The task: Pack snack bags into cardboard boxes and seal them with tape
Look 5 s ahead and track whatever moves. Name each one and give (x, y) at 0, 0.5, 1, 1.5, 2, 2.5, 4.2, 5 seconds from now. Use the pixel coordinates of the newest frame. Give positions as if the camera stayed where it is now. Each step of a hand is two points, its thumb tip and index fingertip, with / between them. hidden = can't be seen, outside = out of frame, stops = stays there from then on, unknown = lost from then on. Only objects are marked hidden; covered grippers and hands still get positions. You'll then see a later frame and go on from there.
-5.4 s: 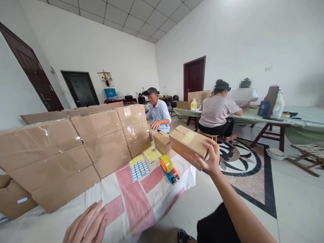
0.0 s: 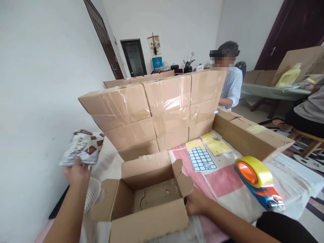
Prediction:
cardboard box with printed flaps: (147, 199) (146, 234) (156, 216) (157, 217) (160, 221) (163, 233) (169, 230) (168, 230)
white Super Meal snack bags: (84, 148) (160, 213) (164, 214) (163, 207) (159, 208) (159, 208) hidden hidden
left hand: (83, 156)/(76, 152) (134, 198)/(128, 188) (145, 206)/(149, 200) (143, 209)/(149, 201) outside/(137, 215) outside/(132, 216) (174, 238)/(167, 225) (170, 230)/(166, 219)
right hand: (174, 216)/(167, 197) (179, 232)/(168, 203) (190, 235)/(180, 198) (191, 235)/(181, 199) (193, 221)/(186, 192) (203, 211)/(188, 181) unknown

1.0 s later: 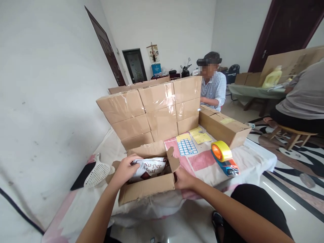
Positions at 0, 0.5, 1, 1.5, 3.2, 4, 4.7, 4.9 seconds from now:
cardboard box with printed flaps: (147, 177) (147, 177) (148, 176) (149, 178) (153, 179) stops
left hand: (138, 165)/(141, 164) (138, 171)/(143, 169) (123, 209)/(134, 175) (122, 189)/(131, 172) (156, 182)/(152, 178) (153, 178)/(152, 174) stops
right hand: (169, 188)/(164, 166) (170, 188)/(165, 167) (171, 178)/(166, 160) (174, 167)/(166, 151) unknown

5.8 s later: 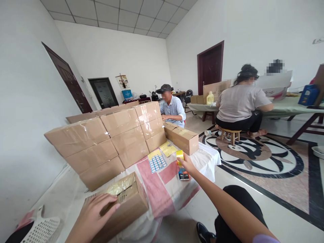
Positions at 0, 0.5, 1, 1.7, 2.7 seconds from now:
cardboard box with printed flaps: (117, 206) (118, 204) (119, 203) (120, 202) (123, 189)
tape dispenser with yellow roll: (182, 165) (182, 166) (181, 165) (183, 166) (167, 193)
left hand: (118, 206)/(116, 203) (117, 205)/(115, 200) (117, 204)/(116, 195) (115, 205)/(114, 194) (170, 206)/(171, 209)
right hand: (177, 157)/(178, 155) (177, 157)/(178, 156) (177, 157)/(178, 156) (180, 159)/(179, 156) (168, 178)/(162, 184)

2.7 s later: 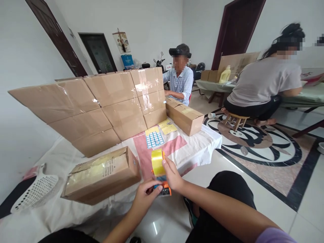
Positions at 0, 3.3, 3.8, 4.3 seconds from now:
tape dispenser with yellow roll: (160, 172) (177, 146) stops
right hand: (163, 159)/(156, 163) (172, 159)/(173, 156) (154, 191)/(161, 190) (153, 185)/(152, 194)

